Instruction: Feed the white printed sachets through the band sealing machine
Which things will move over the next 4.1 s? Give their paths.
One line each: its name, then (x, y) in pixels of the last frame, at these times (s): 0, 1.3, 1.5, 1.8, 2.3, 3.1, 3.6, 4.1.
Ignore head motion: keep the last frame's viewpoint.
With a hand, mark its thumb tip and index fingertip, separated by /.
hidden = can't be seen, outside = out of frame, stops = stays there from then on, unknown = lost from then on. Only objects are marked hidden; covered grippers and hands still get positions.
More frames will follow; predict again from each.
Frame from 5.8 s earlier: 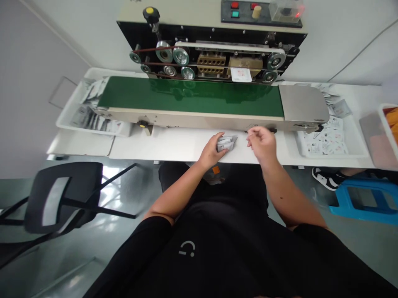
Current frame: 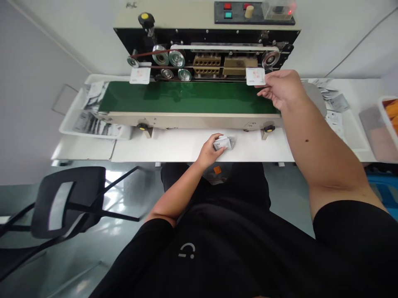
white printed sachet: hidden hidden hidden (235, 144) (251, 127) (264, 121) (268, 96) (272, 74)

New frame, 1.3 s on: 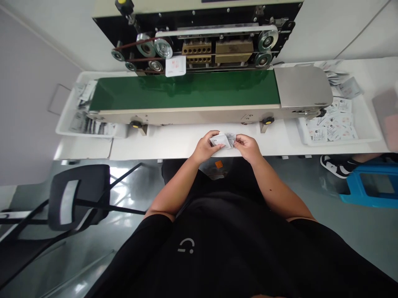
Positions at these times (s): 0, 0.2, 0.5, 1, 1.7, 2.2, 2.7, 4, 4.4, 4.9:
white printed sachet: hidden hidden (232, 138) (247, 120) (260, 113) (265, 84) (270, 59) (191, 66) stops
white printed sachet: hidden hidden hidden hidden hidden hidden hidden (233, 128) (264, 119) (302, 61)
left hand: (223, 146)/(220, 134) (223, 146)/(219, 134) (223, 146)/(220, 134) (223, 145)/(220, 135) (223, 145)/(219, 136) (223, 145)/(219, 137) (223, 145)/(220, 138) (220, 139)/(214, 131) stops
right hand: (232, 143)/(231, 141) (233, 141)/(234, 141) (235, 138)/(234, 139) (251, 125)/(254, 123) (266, 118)/(263, 112) unknown

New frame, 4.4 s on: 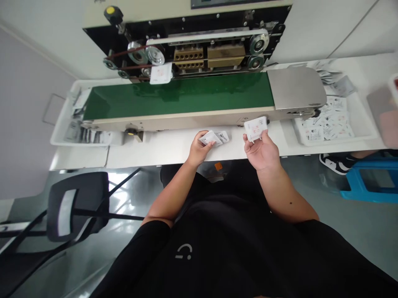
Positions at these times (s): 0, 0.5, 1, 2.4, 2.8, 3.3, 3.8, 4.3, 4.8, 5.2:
white printed sachet: (256, 127) (288, 70) (260, 61) (77, 91) (77, 91) (77, 91) (77, 91) (77, 91) hidden hidden
white printed sachet: hidden hidden hidden (226, 137) (261, 115) (272, 63) (235, 66) stops
white printed sachet: hidden hidden hidden hidden hidden hidden hidden (228, 136) (250, 122) (282, 65)
left hand: (215, 143)/(208, 134) (214, 144)/(208, 135) (214, 144)/(209, 136) (215, 143)/(213, 137) (213, 142)/(210, 136) (213, 142)/(210, 136) (213, 142)/(211, 137) (216, 143)/(213, 139) (222, 149)/(220, 148) (221, 149)/(220, 148)
right hand: (265, 127)/(253, 128) (277, 83)/(282, 80) (259, 63)/(265, 65) (226, 139)/(227, 137) (259, 112)/(256, 110) (273, 71)/(272, 72) (262, 76)/(259, 79) (229, 138)/(228, 143) (254, 121)/(254, 121) (287, 72)/(292, 63)

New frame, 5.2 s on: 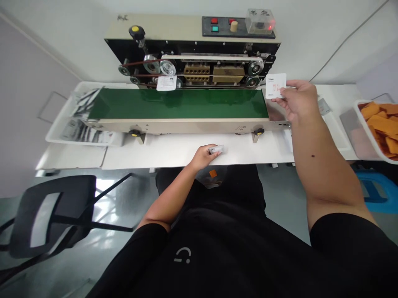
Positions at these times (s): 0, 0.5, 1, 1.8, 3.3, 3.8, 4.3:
white printed sachet: (275, 85) (246, 82) (246, 82) (246, 82) (246, 82) hidden hidden
white printed sachet: hidden hidden (215, 146) (261, 83) (182, 82) stops
left hand: (222, 153)/(219, 153) (220, 151)/(217, 151) (216, 147)/(213, 145) (216, 149)/(216, 147) (219, 150)/(218, 149) (220, 151)/(219, 150) (220, 153)/(219, 152)
right hand: (279, 91)/(283, 85) (262, 82)/(265, 81) (219, 152)/(220, 154) (270, 92)/(267, 90) (289, 133)/(289, 124) unknown

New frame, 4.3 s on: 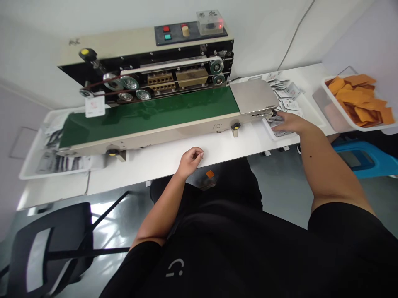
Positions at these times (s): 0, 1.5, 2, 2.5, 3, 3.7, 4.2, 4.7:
stack of white printed sachets: (277, 122) hidden (283, 125) (312, 109) (201, 151) stops
left hand: (203, 155)/(202, 154) (202, 153)/(201, 154) (202, 154)/(202, 154) (201, 154)/(201, 155) (205, 157)/(199, 144) stops

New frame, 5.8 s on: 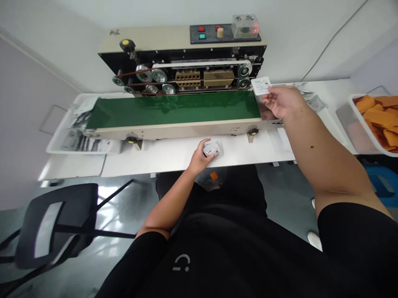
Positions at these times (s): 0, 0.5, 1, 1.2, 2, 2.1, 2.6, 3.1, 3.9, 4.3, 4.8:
white printed sachet: (261, 86) (235, 84) (85, 105) stops
white printed sachet: hidden hidden hidden (216, 148) (265, 88) (266, 84) (234, 85) (212, 87) stops
white printed sachet: hidden hidden hidden hidden hidden hidden hidden hidden (254, 101) (253, 83) (222, 86)
right hand: (268, 87)/(268, 90) (241, 85)/(241, 86) (214, 158)/(215, 150) (213, 154)/(214, 153) (269, 95)/(268, 94) (271, 93)/(269, 90) (238, 86)/(240, 87) (212, 157)/(213, 150) (256, 109)/(256, 114) (256, 88)/(259, 89) (235, 110)/(235, 108)

